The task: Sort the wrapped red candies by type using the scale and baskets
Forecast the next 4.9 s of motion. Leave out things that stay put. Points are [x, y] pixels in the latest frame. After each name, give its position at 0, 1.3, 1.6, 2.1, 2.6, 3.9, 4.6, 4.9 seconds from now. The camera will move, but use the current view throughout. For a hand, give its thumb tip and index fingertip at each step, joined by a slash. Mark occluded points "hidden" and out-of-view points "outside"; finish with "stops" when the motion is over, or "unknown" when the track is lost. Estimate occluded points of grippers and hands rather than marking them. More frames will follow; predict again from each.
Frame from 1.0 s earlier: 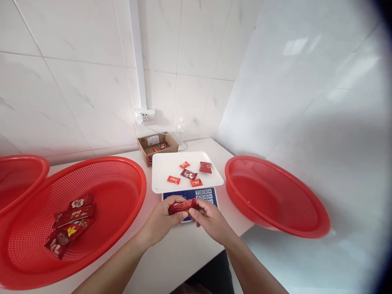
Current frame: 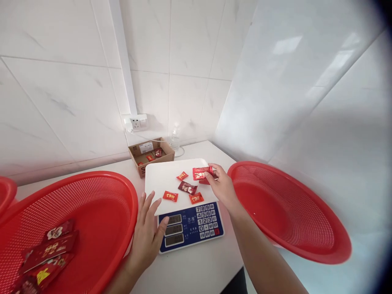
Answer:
red candy packet with pale lettering: [203, 173] [205, 190] [205, 190] [205, 190] [205, 190] [204, 182] [199, 182] [199, 182]
left hand: [164, 217]/[161, 198] [165, 212]/[167, 204] [164, 213]/[168, 204] [166, 215]/[167, 201] [164, 216]/[165, 199] [162, 238]/[144, 215] [101, 243]/[129, 231] [112, 247]/[126, 247]
right hand: [206, 171]/[207, 163] [222, 213]/[218, 202] [228, 224]/[224, 211] [226, 225]/[224, 214] [223, 226]/[222, 214] [197, 194]/[192, 186] [205, 184]/[197, 177] [204, 188]/[197, 179]

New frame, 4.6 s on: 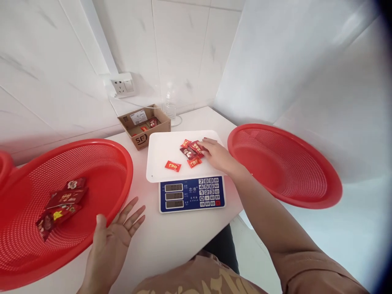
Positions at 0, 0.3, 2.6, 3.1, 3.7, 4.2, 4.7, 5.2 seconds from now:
red plastic basket: [4, 167] [4, 167] hidden hidden [49, 193] stops
red candy packet with pale lettering: [197, 149] [197, 149] [198, 148] [198, 148] [199, 149] [193, 160] [192, 166] [200, 154]
dark red patterned candy packet: [211, 145] [211, 145] [211, 145] [211, 145] hidden hidden [187, 153] [190, 151]
maroon candy with white markings: [187, 152] [187, 152] [187, 152] [187, 152] [187, 152] [187, 152] [178, 155] [180, 155]
left hand: [101, 209]/[130, 197] [114, 212]/[129, 210] unknown
right hand: [203, 150]/[195, 144] [202, 154]/[195, 145] [210, 162]/[203, 151] [208, 163]/[200, 153] [197, 153]/[193, 143] [187, 147]/[186, 139] [179, 158]/[177, 143] [202, 156]/[194, 149]

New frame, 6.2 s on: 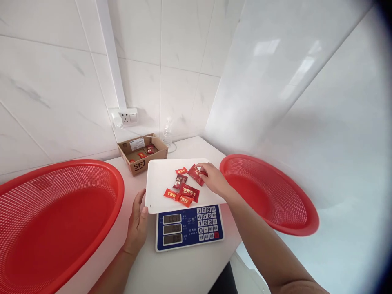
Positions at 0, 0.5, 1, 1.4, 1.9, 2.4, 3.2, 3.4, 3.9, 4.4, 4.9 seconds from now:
red candy packet with pale lettering: [190, 193] [190, 193] [189, 192] [197, 181] [202, 184] [196, 185] [186, 185] [184, 186] [191, 187] [197, 189] [189, 191]
dark red patterned candy packet: [197, 174] [200, 170] [198, 172] [198, 172] [198, 172] hidden hidden hidden [180, 171] stops
small orange-red candy: [171, 194] [171, 194] [171, 194] [171, 194] [170, 186] [170, 186] [170, 186] [170, 186] [174, 193] [179, 194] [179, 195]
small orange-red candy: [181, 171] [181, 171] [181, 171] [181, 171] [181, 171] [180, 171] [177, 169] [174, 168] stops
small orange-red candy: [185, 200] [185, 200] [185, 200] [185, 200] [185, 200] [185, 200] [180, 182] [181, 183] [182, 184] [182, 186] [184, 187]
right hand: [202, 174]/[195, 167] [208, 172]/[198, 164] [191, 194]/[185, 184] [195, 184]/[190, 176] [168, 189]/[166, 181] [180, 179]/[180, 170] [179, 188]/[174, 172] [175, 194]/[171, 175] [178, 201]/[173, 193] [192, 194]/[187, 185] [181, 195]/[178, 190]

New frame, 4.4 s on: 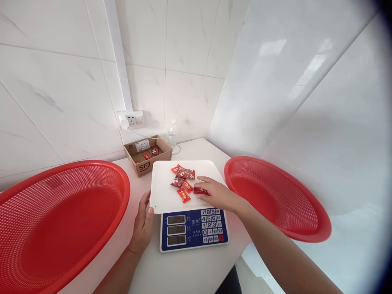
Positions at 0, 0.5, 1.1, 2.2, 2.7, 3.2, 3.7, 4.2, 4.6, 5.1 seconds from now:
red candy packet with pale lettering: [202, 190] [193, 192] [194, 190] hidden [206, 194] [203, 191] [203, 184] [197, 188] [197, 187] [198, 193]
dark red patterned candy packet: [187, 173] [187, 173] [187, 173] [187, 173] [187, 173] [187, 173] [187, 173] [187, 173] [195, 171] [195, 181]
small orange-red candy: [176, 169] [176, 169] [176, 169] [176, 169] [177, 176] [182, 177] stops
right hand: [197, 195]/[192, 187] [185, 196]/[182, 192] [189, 185]/[186, 177] [173, 182]/[171, 179] [181, 177]/[176, 175] [201, 186]/[198, 179] [205, 188]/[202, 183] [197, 185]/[195, 180] [198, 175]/[194, 167] [202, 186]/[198, 175]

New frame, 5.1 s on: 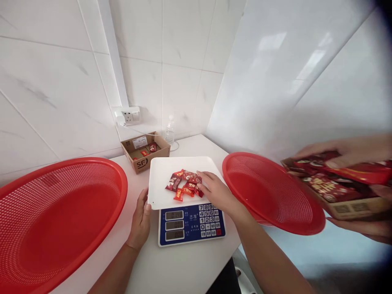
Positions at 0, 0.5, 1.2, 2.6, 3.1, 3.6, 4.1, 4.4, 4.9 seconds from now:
maroon candy with white markings: [173, 183] [173, 183] [174, 184] [92, 213] stops
small orange-red candy: [188, 191] [188, 191] [188, 191] [188, 191] [183, 184] hidden hidden hidden hidden
left hand: [148, 202]/[148, 188] [147, 204]/[144, 186] [186, 194]/[179, 172] [195, 200]/[189, 169] [185, 186]/[186, 179] [121, 183]/[121, 186] [197, 200]/[202, 177] [207, 195]/[204, 181] [178, 178]/[177, 177]
right hand: [199, 182]/[196, 171] [232, 218]/[231, 208] [228, 216]/[222, 204] [226, 215]/[221, 205] [226, 215]/[220, 206] stops

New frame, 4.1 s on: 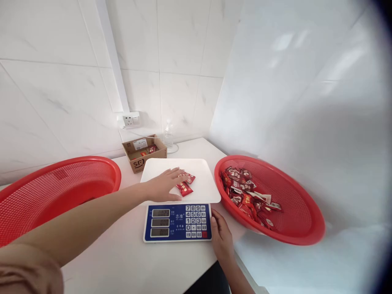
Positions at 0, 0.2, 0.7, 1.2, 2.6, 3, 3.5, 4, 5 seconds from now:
small orange-red candy: hidden hidden hidden hidden [249, 186] [179, 175] [171, 175] stops
red pouch with gold emblem: [247, 202] [247, 202] [247, 202] [247, 202] hidden hidden hidden hidden [187, 174]
left hand: [180, 199]/[189, 177] [193, 195]/[193, 182] [164, 176]/[165, 176] [100, 205]/[100, 180] [134, 204]/[137, 191] [130, 200]/[134, 192] [130, 201]/[135, 192] [134, 205]/[133, 191] [145, 198]/[147, 187]
right hand: [213, 217]/[210, 209] [213, 218]/[210, 210] [213, 219]/[210, 210] [212, 218]/[210, 209] [246, 190]/[244, 192] [180, 175]/[178, 174] [189, 164]/[187, 165] [222, 184]/[224, 179] [197, 173]/[193, 160]

